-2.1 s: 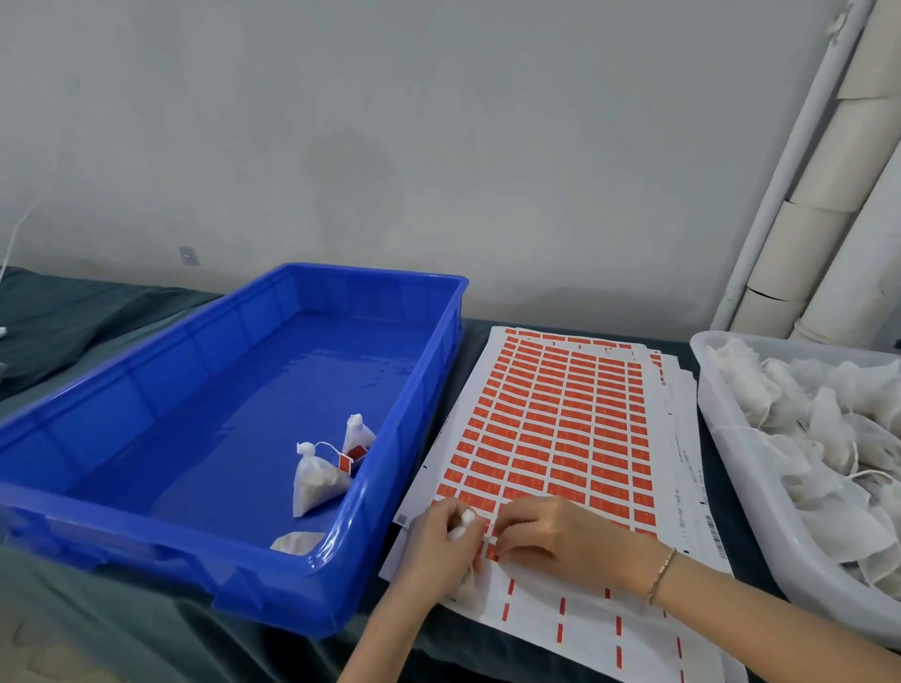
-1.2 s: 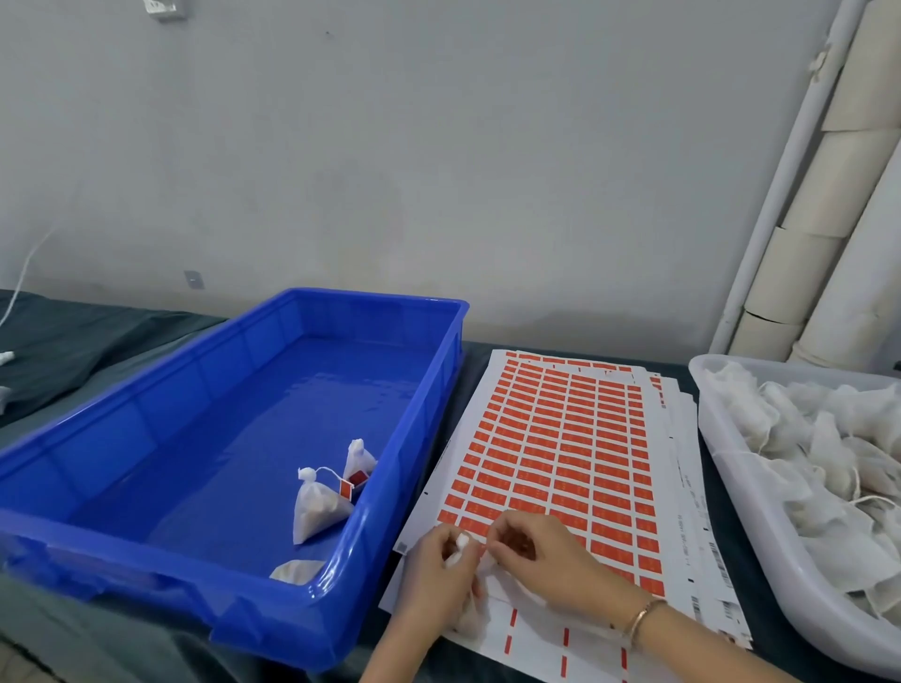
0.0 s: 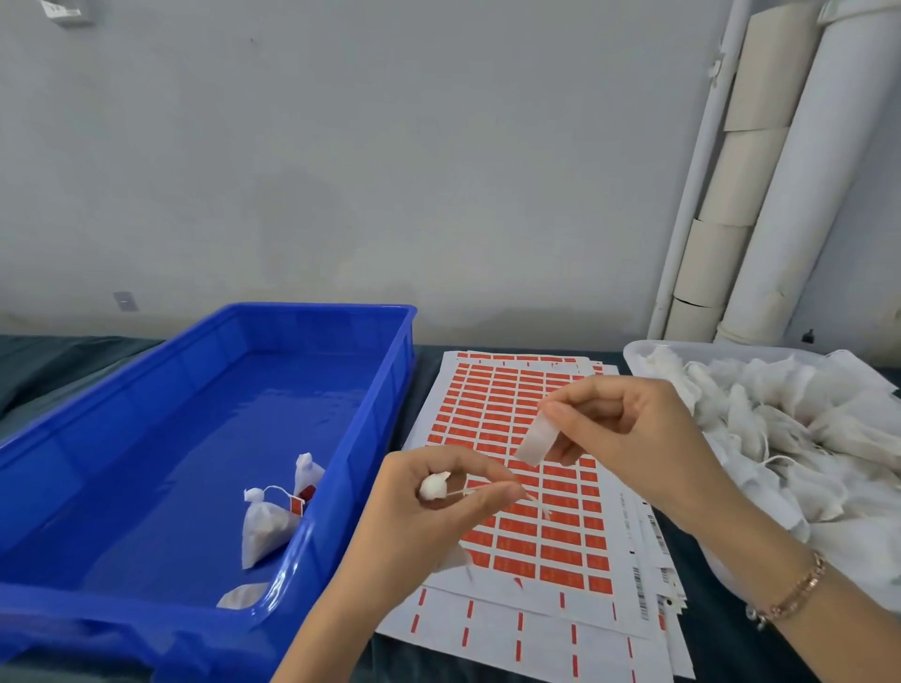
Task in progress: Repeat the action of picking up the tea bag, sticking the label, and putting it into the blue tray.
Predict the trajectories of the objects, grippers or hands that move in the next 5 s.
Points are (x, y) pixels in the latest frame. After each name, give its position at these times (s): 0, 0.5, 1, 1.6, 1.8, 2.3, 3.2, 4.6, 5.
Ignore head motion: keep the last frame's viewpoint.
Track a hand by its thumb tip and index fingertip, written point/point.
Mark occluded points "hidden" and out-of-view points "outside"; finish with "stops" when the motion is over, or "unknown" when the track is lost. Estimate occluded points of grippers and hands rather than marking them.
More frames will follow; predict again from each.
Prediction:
white tea bag: (448, 542) (461, 532) (462, 533) (462, 538) (462, 548) (469, 549) (482, 552) (265, 526) (291, 527)
red sticker label: (536, 439) (525, 459) (523, 460) (508, 445) (515, 444) (518, 456) (519, 459) hidden hidden
left hand: (522, 487)/(524, 475) (521, 455)/(514, 455) (515, 449)/(513, 448) (495, 443)/(494, 446) (503, 454)/(503, 450) (504, 447)/(501, 462) (511, 450)/(509, 454) (251, 480)/(269, 469) (464, 388)/(477, 370)
right hand: (543, 408)/(541, 399) (523, 419)/(517, 413) (520, 423)/(510, 417) (526, 447)/(516, 417) (534, 443)/(521, 417) (531, 447)/(521, 426) (525, 447)/(525, 430) (276, 470)/(283, 488) (439, 425)/(438, 378)

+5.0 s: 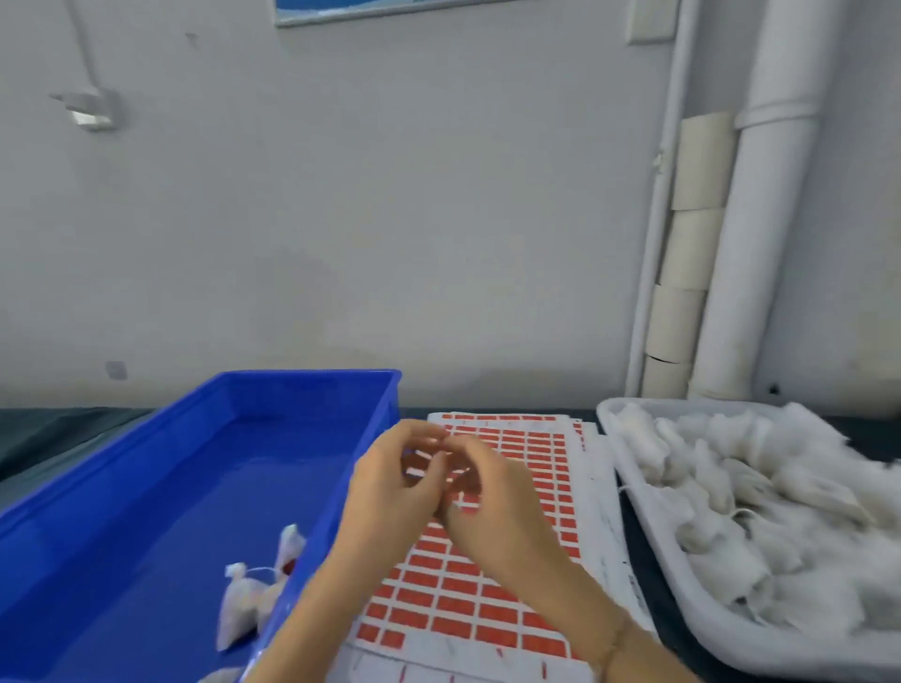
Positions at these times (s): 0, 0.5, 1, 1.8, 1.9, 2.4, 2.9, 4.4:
white tea bag: hidden (745, 484) (785, 550) (674, 448) (652, 465) (531, 479) (516, 502) (540, 561)
left hand: (442, 453)/(452, 437) (720, 481)/(723, 464) (762, 528)/(759, 540) (683, 407)/(648, 427) (649, 412)/(622, 451) (542, 456)/(537, 453) (518, 477)/(501, 486) (547, 492)/(554, 508)
right hand: (418, 490)/(417, 445) (759, 491)/(762, 480) (789, 532)/(779, 545) (694, 419)/(690, 407) (661, 419)/(650, 410) (560, 421)/(541, 414) (526, 469)/(536, 459) (544, 453)/(538, 445)

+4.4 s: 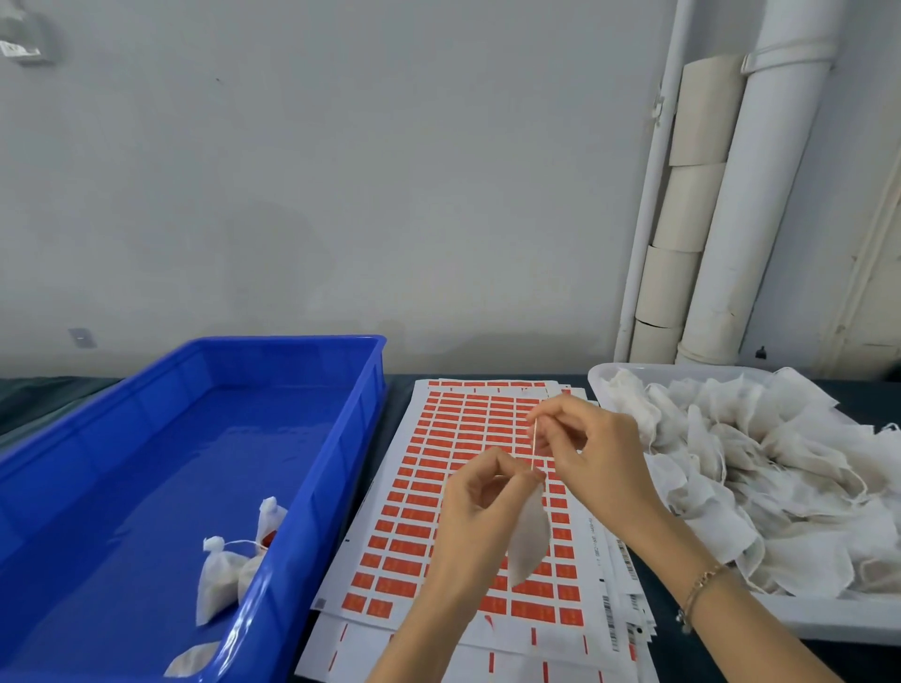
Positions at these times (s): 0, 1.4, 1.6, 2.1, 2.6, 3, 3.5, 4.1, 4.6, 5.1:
white tea bag: (528, 532) (513, 494) (514, 499) (513, 508) (523, 508) (523, 515) (528, 527) (518, 511) (509, 510) (480, 498)
left hand: (536, 461)/(543, 479) (522, 454)/(546, 464) (521, 454)/(521, 461) (519, 466)/(526, 475) (530, 469)/(544, 476) (545, 481)/(552, 480) (554, 490)/(541, 479) (534, 475)/(533, 476) (530, 453)/(531, 436) (495, 449)/(502, 460)
right hand: (533, 421)/(527, 413) (525, 470)/(522, 461) (528, 473)/(529, 464) (523, 492)/(527, 491) (539, 491)/(533, 461) (548, 501)/(544, 499) (556, 504)/(548, 478) (549, 486)/(548, 475) (537, 465)/(539, 455) (543, 468)/(544, 461)

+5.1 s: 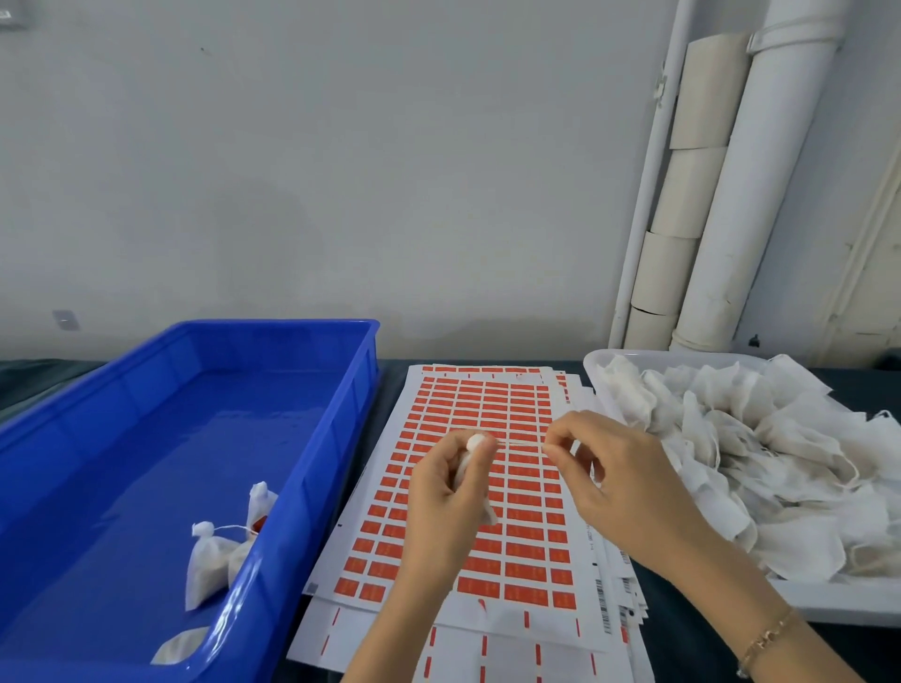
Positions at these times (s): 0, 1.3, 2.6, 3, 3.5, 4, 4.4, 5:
white tea bag: (476, 483) (368, 595) stops
left hand: (491, 434)/(498, 445) (368, 549)/(379, 558) stops
right hand: (540, 454)/(541, 447) (415, 584)/(404, 578) (416, 594)/(403, 589) (417, 585)/(402, 589) (425, 601)/(402, 594) (403, 570)/(400, 573) (407, 594)/(389, 574) (409, 579)/(391, 582)

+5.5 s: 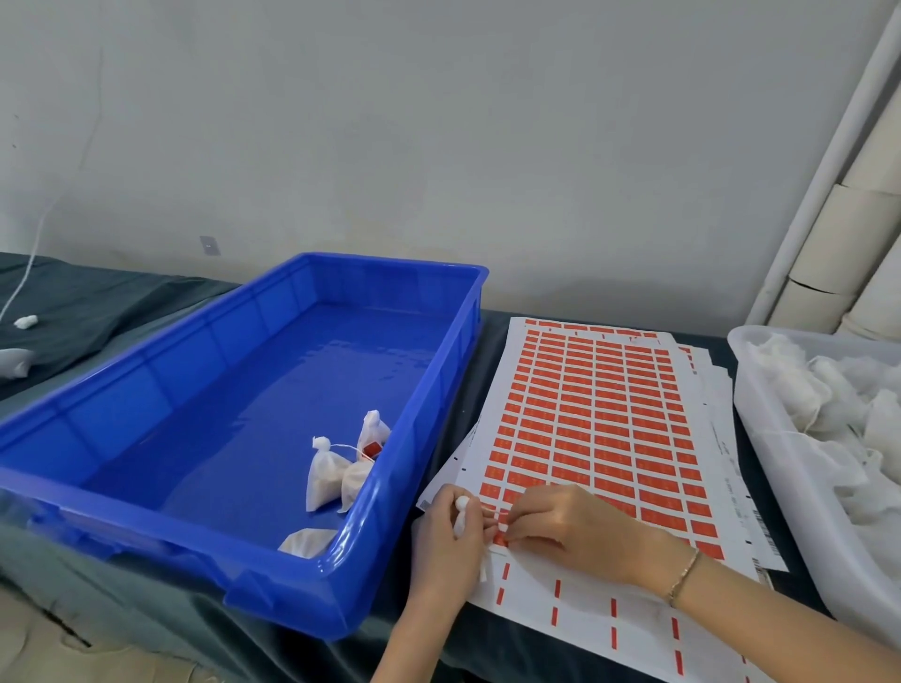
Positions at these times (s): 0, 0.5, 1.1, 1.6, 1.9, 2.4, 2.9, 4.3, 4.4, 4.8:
right hand: (517, 546)/(501, 541) (514, 535)/(494, 533) (507, 530)/(489, 531) (510, 535)/(492, 529) (504, 527)/(487, 525) (501, 532)/(488, 529) (505, 529)/(488, 528) (504, 537)/(492, 530) (502, 533)/(491, 528) (494, 515)/(490, 516)

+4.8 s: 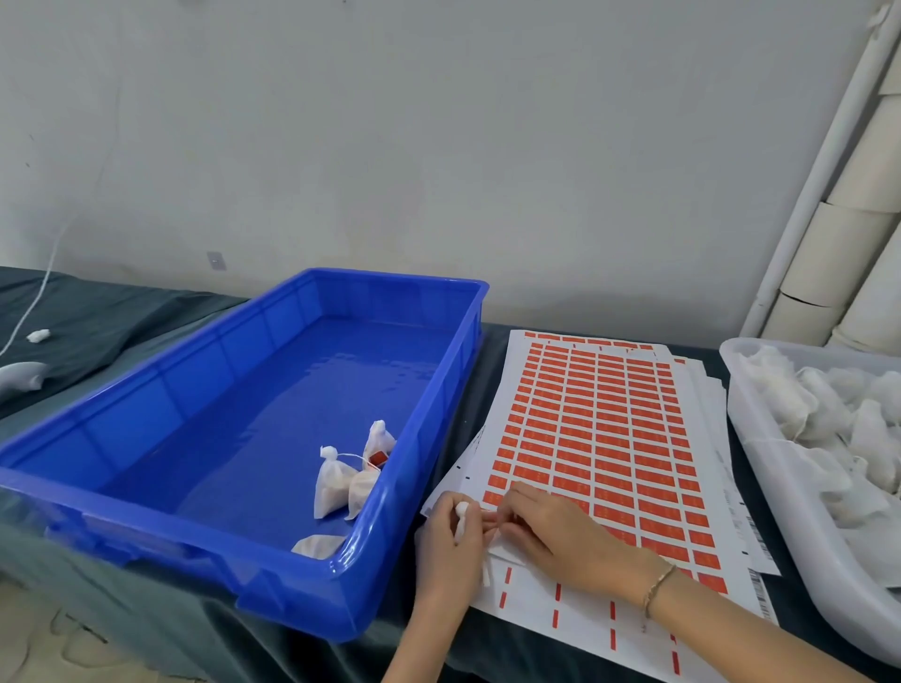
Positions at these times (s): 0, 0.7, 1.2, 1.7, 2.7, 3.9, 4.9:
white tea bag: (470, 541) (468, 546) (548, 513) (582, 527) (577, 535) (581, 486) (597, 552)
red sticker label: (497, 530) (557, 447) (669, 411) (668, 440) (649, 439) (647, 456) (641, 448)
left hand: (472, 499)/(478, 509) (472, 492)/(477, 496) (608, 471)/(596, 462) (673, 461)/(658, 454) (641, 440)/(631, 442) (664, 465)/(666, 450) (640, 443)/(624, 476)
right hand: (496, 521)/(492, 522) (559, 458)/(562, 459) (687, 399)/(686, 401) (669, 415)/(660, 408) (658, 445)/(643, 413) (642, 447)/(643, 432) (652, 476)/(646, 441)

